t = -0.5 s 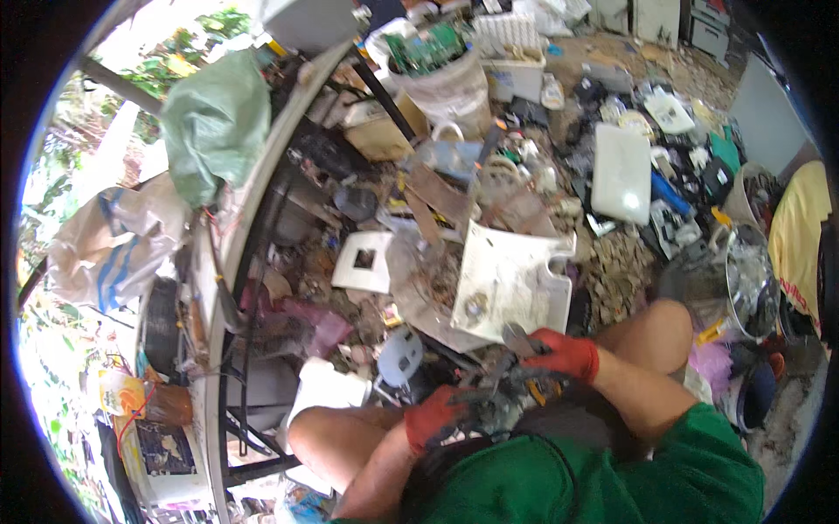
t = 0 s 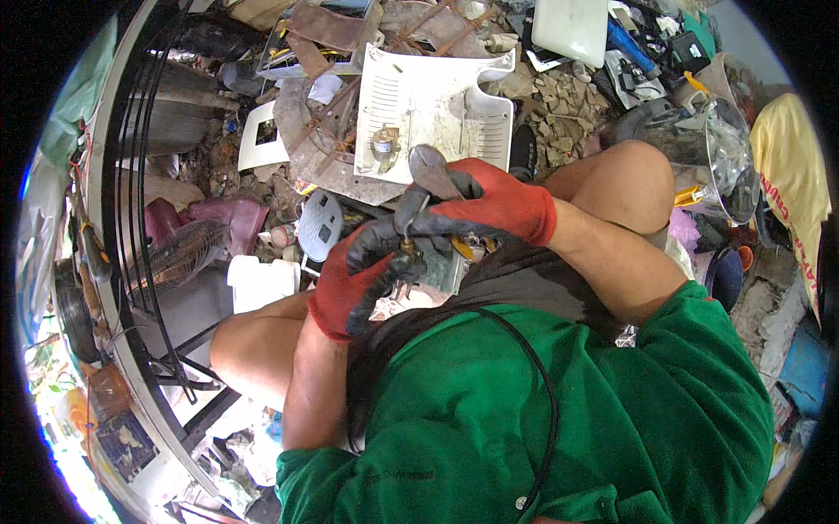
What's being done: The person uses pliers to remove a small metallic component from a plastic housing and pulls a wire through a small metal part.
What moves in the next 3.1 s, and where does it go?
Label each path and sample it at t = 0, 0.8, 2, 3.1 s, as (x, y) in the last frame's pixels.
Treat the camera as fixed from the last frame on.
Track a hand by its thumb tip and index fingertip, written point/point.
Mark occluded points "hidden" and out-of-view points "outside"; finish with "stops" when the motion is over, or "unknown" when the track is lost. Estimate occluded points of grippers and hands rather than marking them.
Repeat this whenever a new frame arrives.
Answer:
yellow-handled pliers: (443, 194) (442, 273) (429, 241) (428, 238)
small brass fitting: (408, 245) (395, 245) (308, 217) (324, 225)
thin white wire: hidden (408, 232) (389, 244) hidden
left hand: (396, 254)/(406, 236) (386, 259)/(377, 221) (299, 233)/(303, 187) (319, 240)/(309, 220)
right hand: (433, 219)/(410, 205) (419, 260)/(401, 252) (430, 267)/(411, 241) (433, 256)/(418, 230)

